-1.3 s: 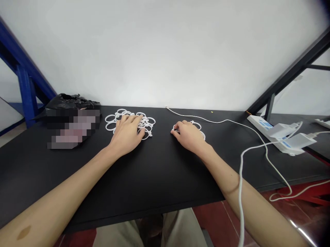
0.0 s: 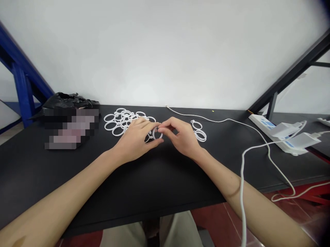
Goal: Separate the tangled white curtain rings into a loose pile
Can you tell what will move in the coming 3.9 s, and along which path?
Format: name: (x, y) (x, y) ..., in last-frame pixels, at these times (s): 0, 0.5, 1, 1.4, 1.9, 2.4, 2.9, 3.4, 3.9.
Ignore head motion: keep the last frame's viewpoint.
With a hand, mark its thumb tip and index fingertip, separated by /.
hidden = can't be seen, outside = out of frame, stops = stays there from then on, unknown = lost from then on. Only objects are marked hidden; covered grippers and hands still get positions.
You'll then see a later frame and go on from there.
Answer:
white curtain ring: (197, 126) (197, 126) (197, 126) (183, 125) (166, 124) (155, 130) (156, 133) (146, 124) hidden
left hand: (162, 140)/(162, 129) (163, 140)/(161, 131) (159, 136)/(158, 124) (140, 120)/(137, 109) (153, 128)/(151, 115) (159, 136)/(160, 123) (162, 139)/(159, 129) (153, 126)/(151, 116) (148, 124)/(146, 116)
right hand: (159, 130)/(159, 131) (161, 128)/(161, 132) (164, 123)/(163, 122) (185, 125)/(188, 120) (170, 122)/(166, 120) (162, 126)/(158, 125) (159, 129)/(158, 131) (170, 119)/(172, 118) (178, 129)/(172, 126)

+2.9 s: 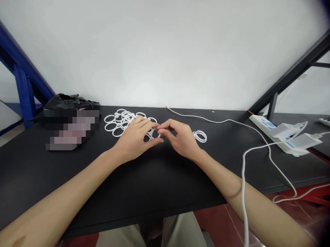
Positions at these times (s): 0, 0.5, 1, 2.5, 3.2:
white curtain ring: (156, 133) (146, 124) hidden hidden hidden
white curtain ring: (201, 136) hidden hidden (155, 128) hidden
white curtain ring: (201, 139) hidden hidden hidden (163, 129)
left hand: (162, 139)/(159, 129) (153, 126)/(151, 116) (148, 125)/(146, 116) (158, 133)/(159, 122) (157, 134)/(159, 118)
right hand: (159, 129)/(158, 131) (170, 120)/(172, 118) (178, 129)/(173, 126) (161, 126)/(161, 123) (164, 127)/(162, 126)

